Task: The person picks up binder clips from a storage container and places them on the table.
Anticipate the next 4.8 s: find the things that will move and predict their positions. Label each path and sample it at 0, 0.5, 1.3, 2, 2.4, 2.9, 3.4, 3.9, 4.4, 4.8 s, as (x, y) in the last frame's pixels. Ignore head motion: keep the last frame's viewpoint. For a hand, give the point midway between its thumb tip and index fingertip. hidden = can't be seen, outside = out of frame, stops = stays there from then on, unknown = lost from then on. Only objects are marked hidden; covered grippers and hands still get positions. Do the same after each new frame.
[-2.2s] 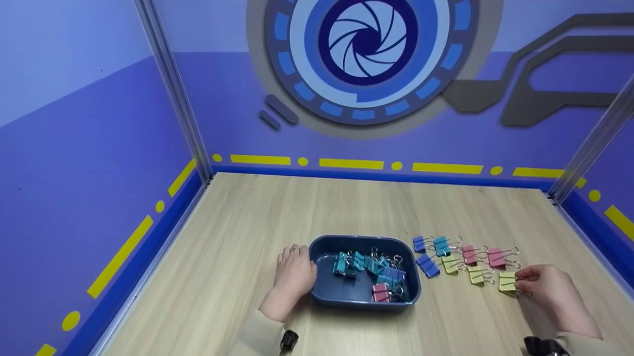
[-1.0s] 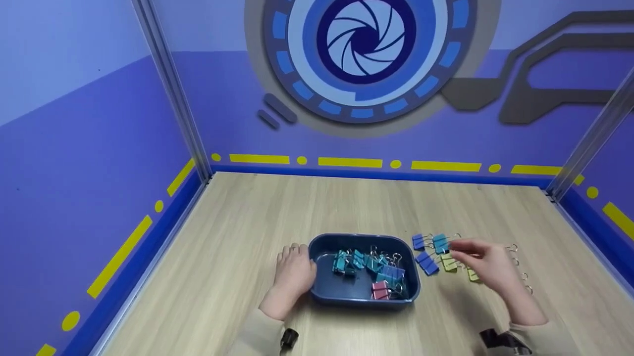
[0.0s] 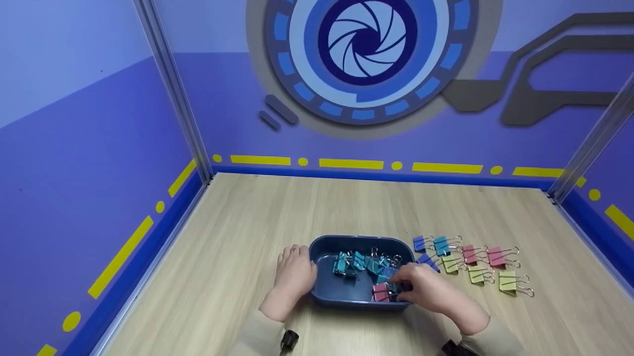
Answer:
pink binder clip: (380, 292) (379, 291) (371, 289) (369, 277) (390, 268) (430, 263) (438, 288) (431, 284) (426, 270) (425, 269)
right hand: (396, 293) (392, 293) (381, 289) (380, 276) (402, 269) (443, 267) (447, 289) (440, 286) (436, 271) (435, 268)

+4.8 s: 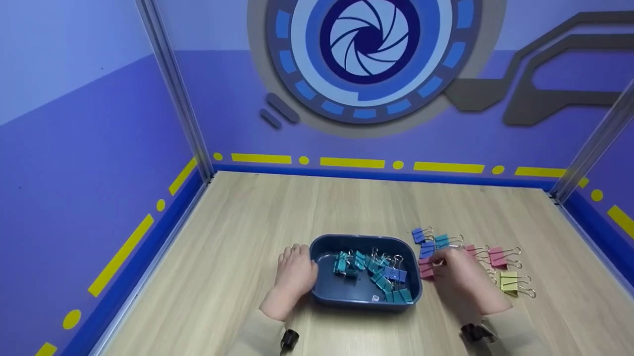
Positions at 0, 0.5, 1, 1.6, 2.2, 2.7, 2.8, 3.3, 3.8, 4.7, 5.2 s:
teal binder clip: (402, 296) (402, 296) (402, 296) (395, 296) (377, 291) (374, 278) (374, 275) (384, 268) (411, 262) (459, 289) (458, 281)
right hand: (436, 268) (419, 261) (395, 277) (396, 290) (383, 287) (384, 279) (384, 277) (393, 271) (423, 267) (471, 290) (468, 281)

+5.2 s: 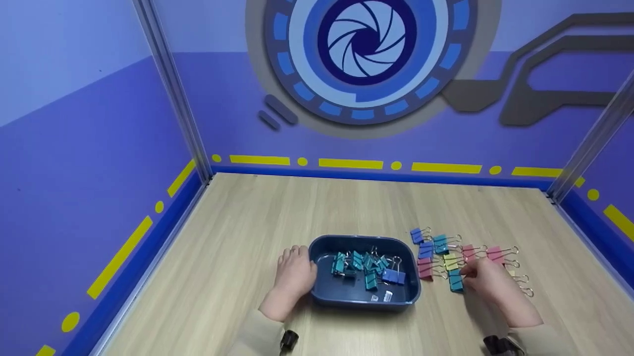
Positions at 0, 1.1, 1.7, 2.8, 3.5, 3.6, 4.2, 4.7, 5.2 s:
teal binder clip: (371, 282) (371, 282) (371, 282) (370, 283) (370, 283) (371, 282) (380, 272) (429, 267) (467, 280)
right hand: (466, 280) (461, 268) (421, 259) (382, 283) (380, 283) (379, 283) (390, 274) (438, 271) (477, 284)

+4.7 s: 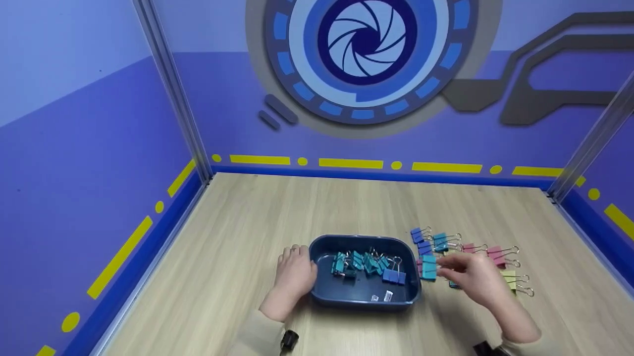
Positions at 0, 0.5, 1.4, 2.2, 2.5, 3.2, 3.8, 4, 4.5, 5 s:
teal binder clip: (429, 267) (467, 280) (485, 291) (482, 283) stops
blue binder clip: (394, 277) (394, 277) (394, 277) (394, 277) (394, 277) (394, 277) (394, 277) (393, 276) (381, 286) (377, 285)
right hand: (439, 271) (478, 284) (494, 293) (492, 283) (494, 279) (425, 256) (398, 263) (397, 263) (390, 284) (385, 285)

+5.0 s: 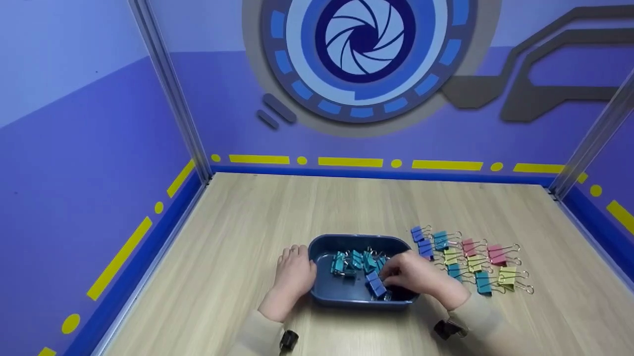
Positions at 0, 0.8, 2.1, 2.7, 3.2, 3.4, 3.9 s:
blue binder clip: (376, 284) (387, 273) (483, 273) (519, 310) (513, 293) stops
right hand: (385, 284) (398, 275) (494, 277) (528, 311) (521, 296) (520, 292) (508, 271)

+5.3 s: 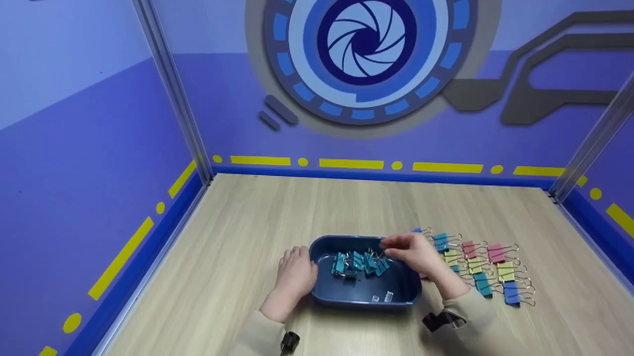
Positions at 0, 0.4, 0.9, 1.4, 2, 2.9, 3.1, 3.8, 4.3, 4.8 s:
teal binder clip: (371, 263) (371, 263) (372, 268) (369, 269) (364, 266) (365, 286) (365, 286) (366, 285) (366, 268) (392, 261)
right hand: (387, 250) (374, 253) (368, 262) (374, 256) (371, 252) (375, 281) (374, 281) (375, 283) (377, 271) (403, 264)

